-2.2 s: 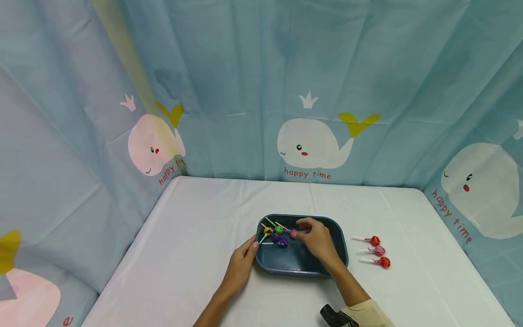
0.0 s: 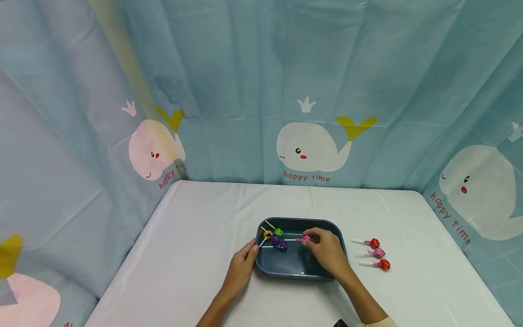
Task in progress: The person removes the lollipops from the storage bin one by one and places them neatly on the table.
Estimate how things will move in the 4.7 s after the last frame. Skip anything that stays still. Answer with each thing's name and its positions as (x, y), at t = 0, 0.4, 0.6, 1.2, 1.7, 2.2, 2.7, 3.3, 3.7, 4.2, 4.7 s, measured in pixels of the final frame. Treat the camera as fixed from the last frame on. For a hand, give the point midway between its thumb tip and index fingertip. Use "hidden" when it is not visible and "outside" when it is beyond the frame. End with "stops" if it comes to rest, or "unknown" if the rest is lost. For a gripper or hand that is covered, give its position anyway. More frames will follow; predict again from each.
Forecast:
pink lollipop: (304, 240) (313, 240) (319, 242) (332, 245) (341, 249) (352, 254) (363, 258) (376, 265) (384, 271) stops
right hand: (299, 240) (307, 240) (313, 241) (325, 243) (335, 246) (346, 250) (360, 256) (373, 264) (381, 269) (385, 274) (385, 277)

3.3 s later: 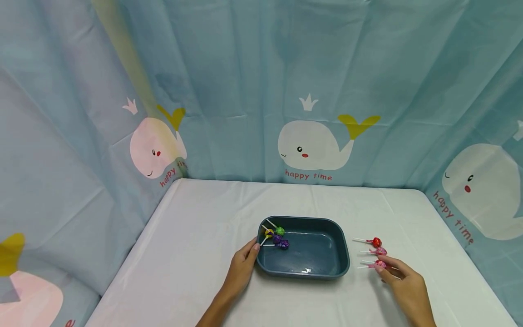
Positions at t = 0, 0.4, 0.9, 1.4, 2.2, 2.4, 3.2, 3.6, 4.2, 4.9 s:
pink lollipop: (378, 265) (386, 270) stops
right hand: (375, 264) (383, 268) (386, 273) (386, 276) (386, 269) (387, 264) (368, 249) (354, 245) (335, 242) (311, 241)

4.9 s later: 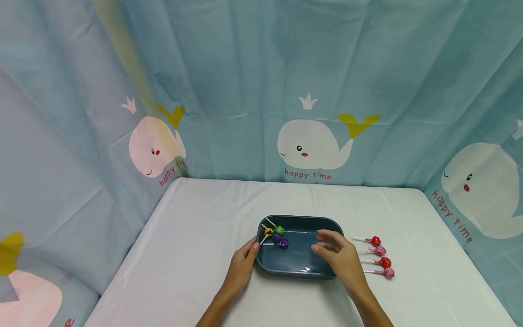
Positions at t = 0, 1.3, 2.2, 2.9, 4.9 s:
purple lollipop: (282, 243) (282, 243) (282, 243) (283, 243) (335, 235)
right hand: (310, 240) (283, 240) (277, 244) (278, 245) (330, 233)

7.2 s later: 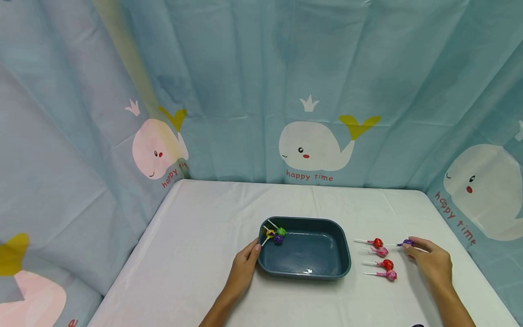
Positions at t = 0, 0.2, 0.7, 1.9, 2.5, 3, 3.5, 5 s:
right hand: (407, 243) (408, 243) (407, 244) (390, 230) (362, 227) (341, 227) (320, 228) (276, 240)

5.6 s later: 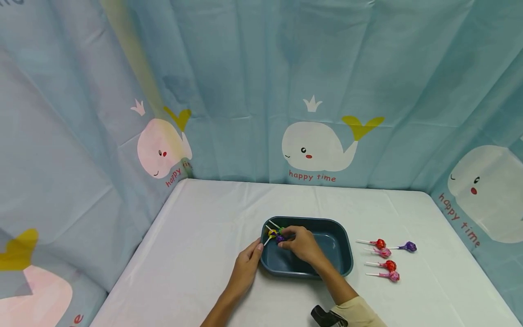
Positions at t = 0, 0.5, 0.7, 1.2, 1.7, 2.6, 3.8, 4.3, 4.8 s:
purple lollipop: (279, 239) (279, 240) (280, 241) (283, 241) (291, 239) (318, 238) (363, 242) (381, 248) (399, 251)
right hand: (275, 242) (273, 245) (274, 246) (277, 245) (285, 242) (314, 236) (360, 240) (380, 245) (398, 248)

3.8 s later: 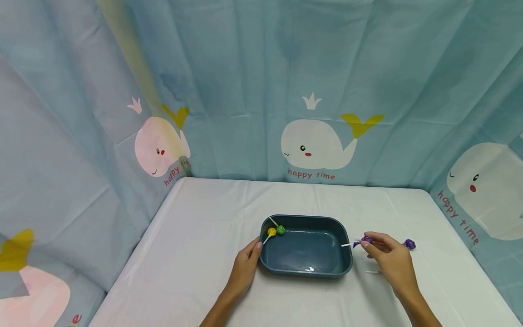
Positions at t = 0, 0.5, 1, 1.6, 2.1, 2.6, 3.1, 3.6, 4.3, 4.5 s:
purple lollipop: (363, 241) (381, 246) (398, 249) (413, 254) (416, 256) (412, 256) (407, 256) (407, 256) hidden hidden
right hand: (360, 238) (379, 243) (397, 246) (413, 252) (416, 255) (414, 255) (416, 253) (409, 245) (375, 234) (368, 232)

